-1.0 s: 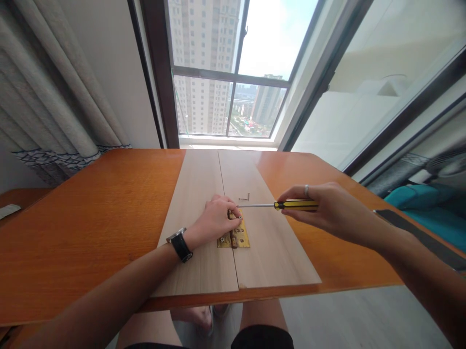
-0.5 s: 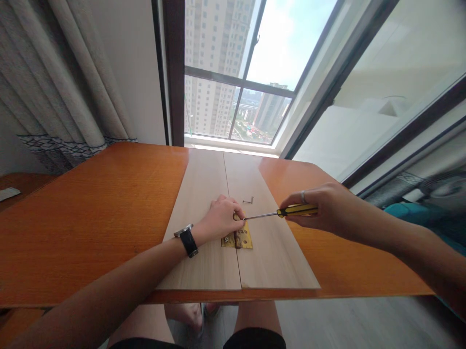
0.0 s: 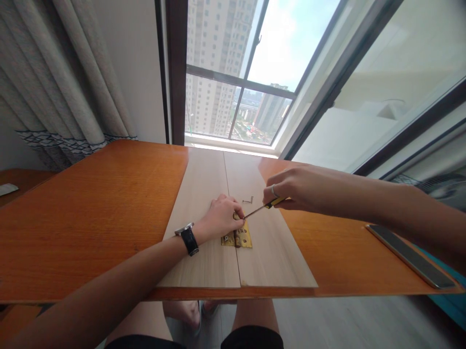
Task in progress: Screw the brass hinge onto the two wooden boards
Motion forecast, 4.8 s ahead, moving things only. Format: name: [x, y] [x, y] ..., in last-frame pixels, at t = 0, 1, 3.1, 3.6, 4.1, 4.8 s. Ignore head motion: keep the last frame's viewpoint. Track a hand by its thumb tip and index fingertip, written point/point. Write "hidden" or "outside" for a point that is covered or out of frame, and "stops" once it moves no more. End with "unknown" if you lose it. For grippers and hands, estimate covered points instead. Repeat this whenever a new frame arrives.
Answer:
yellow and black screwdriver: [269, 205] [257, 196] [267, 204] [269, 205] [263, 200] [269, 207]
left hand: [242, 222]/[242, 224] [260, 208]/[259, 221] [263, 214]/[267, 221] [262, 214]/[267, 220] [259, 211]/[263, 221] [261, 214]/[262, 226]
right hand: [274, 205]/[272, 209] [260, 193]/[265, 195] [274, 196]/[272, 196] [274, 188]/[273, 190] [274, 186]/[269, 181] [283, 197]/[279, 199]

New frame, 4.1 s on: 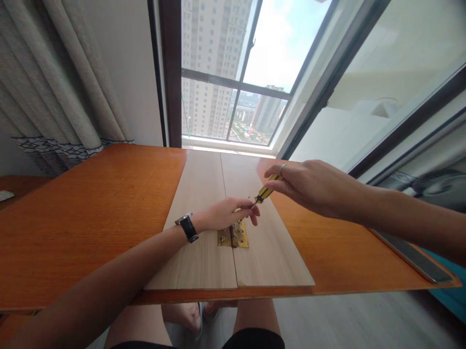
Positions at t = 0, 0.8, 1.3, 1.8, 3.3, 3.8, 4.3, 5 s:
left hand: [255, 210]/[260, 219] [258, 213]/[259, 225] [255, 214]/[256, 225] [258, 216]/[259, 221] [256, 216]/[259, 220] [255, 214]/[255, 224] [253, 211]/[254, 222] [252, 211]/[248, 227]
right hand: [269, 184]/[264, 180] [278, 195]/[274, 197] [275, 189]/[273, 192] unknown

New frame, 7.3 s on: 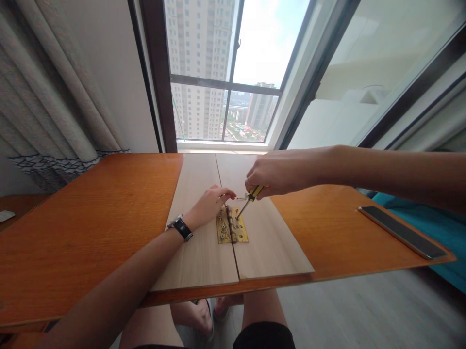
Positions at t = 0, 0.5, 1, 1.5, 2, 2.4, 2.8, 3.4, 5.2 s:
yellow and black screwdriver: [250, 197] [250, 197] [250, 201] [277, 182] [246, 178] [248, 182] [249, 185] [251, 185] [262, 204]
left hand: [231, 194]/[237, 201] [228, 198]/[235, 201] [234, 199]/[237, 195] [232, 196]/[232, 199] [226, 200]/[226, 204] [227, 195]/[228, 196] [239, 217]/[244, 222] [238, 225]/[243, 223] [240, 226]/[242, 216]
right hand: [259, 197]/[257, 196] [255, 201]/[250, 195] [254, 201]/[268, 200] [277, 185]/[277, 191] [247, 179]/[249, 189] [249, 183]/[252, 194] [249, 185]/[250, 194] [253, 185]/[252, 194] [268, 199]/[272, 205]

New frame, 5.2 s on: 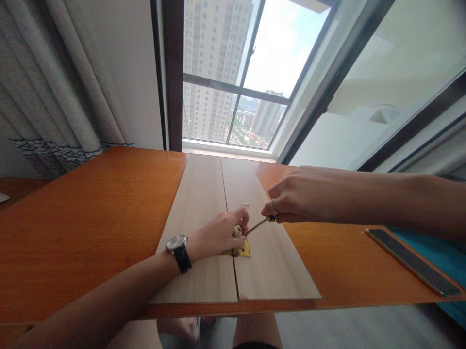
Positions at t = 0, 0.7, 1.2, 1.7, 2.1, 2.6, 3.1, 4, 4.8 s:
yellow and black screwdriver: [269, 218] [261, 213] [260, 214] [263, 215] [262, 213] [259, 213] [259, 215] [262, 215] [265, 208]
left hand: [242, 237]/[246, 227] [257, 226]/[254, 238] [260, 229]/[256, 243] [258, 227]/[258, 242] [256, 228]/[255, 241] [255, 225]/[257, 240] [260, 232]/[259, 235] [258, 227]/[256, 241] [259, 225]/[250, 241]
right hand: [277, 214]/[280, 220] [269, 219]/[249, 208] [259, 212]/[257, 198] [265, 208]/[264, 201] [270, 199]/[275, 199] [271, 200]/[257, 187] [262, 199]/[272, 198] [267, 207]/[278, 209] [261, 212]/[262, 207]

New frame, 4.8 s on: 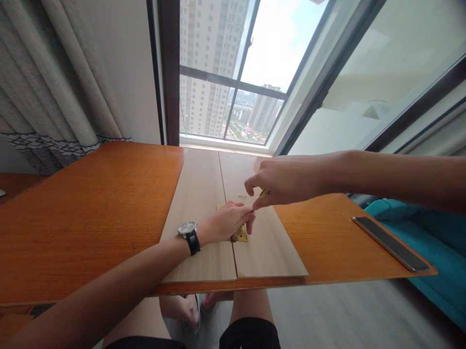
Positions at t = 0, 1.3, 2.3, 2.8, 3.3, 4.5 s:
yellow and black screwdriver: [261, 197] [254, 202] [262, 208] [261, 211] [257, 207] [254, 206]
right hand: [257, 200]/[257, 196] [261, 197]/[263, 198] [267, 204]/[276, 207] [268, 209]/[270, 210] [263, 202]/[265, 206] [248, 210]/[260, 200]

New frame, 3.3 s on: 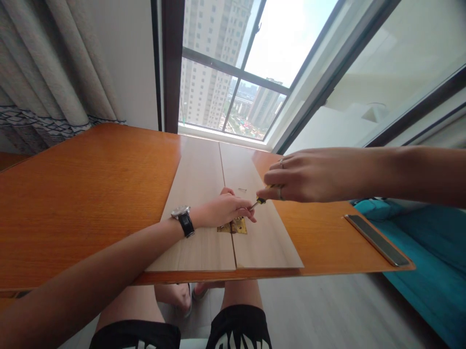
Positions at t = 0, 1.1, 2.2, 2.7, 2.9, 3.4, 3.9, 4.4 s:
yellow and black screwdriver: [261, 200] [257, 199] [257, 199] [255, 202] [258, 199] [258, 202] [257, 201] [272, 182]
left hand: [252, 209]/[249, 221] [251, 212]/[244, 221] [254, 211]/[251, 223] [253, 211]/[249, 222] [252, 209]/[249, 221] [252, 210]/[248, 222] [250, 211]/[247, 221] [250, 196]/[248, 204]
right hand: [268, 195]/[268, 199] [251, 202]/[263, 193] [256, 203]/[268, 199] [257, 205]/[271, 199] [257, 199]/[275, 192] [261, 206]/[270, 201] [260, 200]/[260, 195] [270, 176]/[278, 176]

